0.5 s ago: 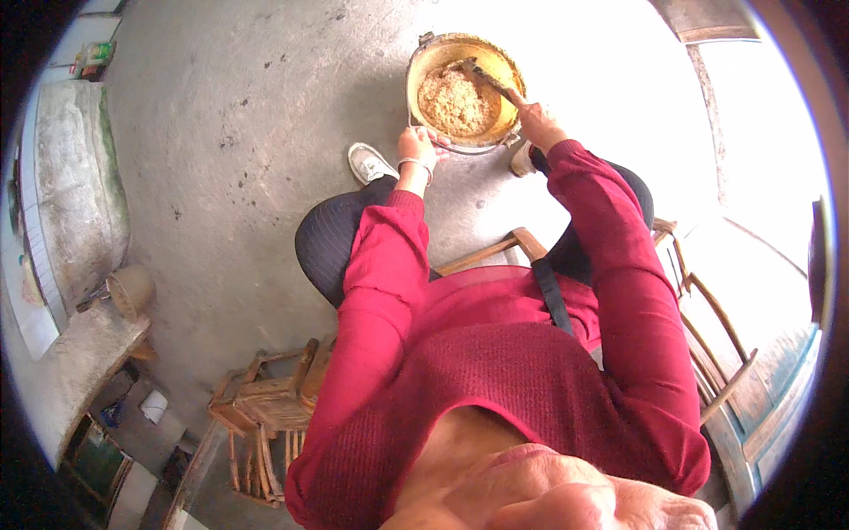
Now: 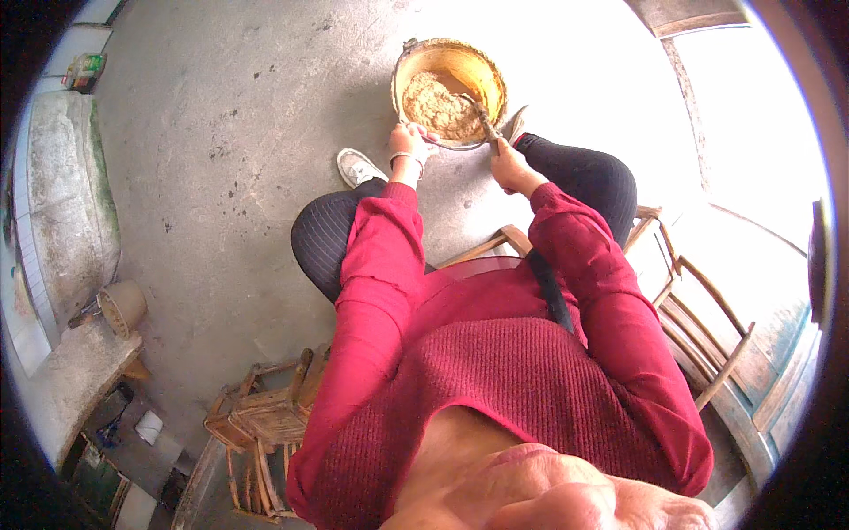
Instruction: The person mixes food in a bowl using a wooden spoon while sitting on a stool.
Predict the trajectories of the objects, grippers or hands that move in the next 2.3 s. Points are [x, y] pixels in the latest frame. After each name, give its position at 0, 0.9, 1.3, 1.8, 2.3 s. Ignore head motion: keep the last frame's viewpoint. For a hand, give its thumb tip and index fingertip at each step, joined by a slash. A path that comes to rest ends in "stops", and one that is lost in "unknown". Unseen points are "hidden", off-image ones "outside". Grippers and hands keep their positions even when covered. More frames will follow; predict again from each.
wooden stirring spoon: [484, 121] [434, 108] [479, 121] [450, 100] [456, 126]
left hand: [414, 124]/[421, 129] [407, 130]/[417, 136] [406, 129]/[416, 135] [406, 131]/[417, 137] [400, 134]/[410, 140]
right hand: [503, 176]/[501, 168] [459, 142]/[453, 111] [529, 137]/[502, 116] [475, 131]/[468, 106] [494, 149]/[476, 125]

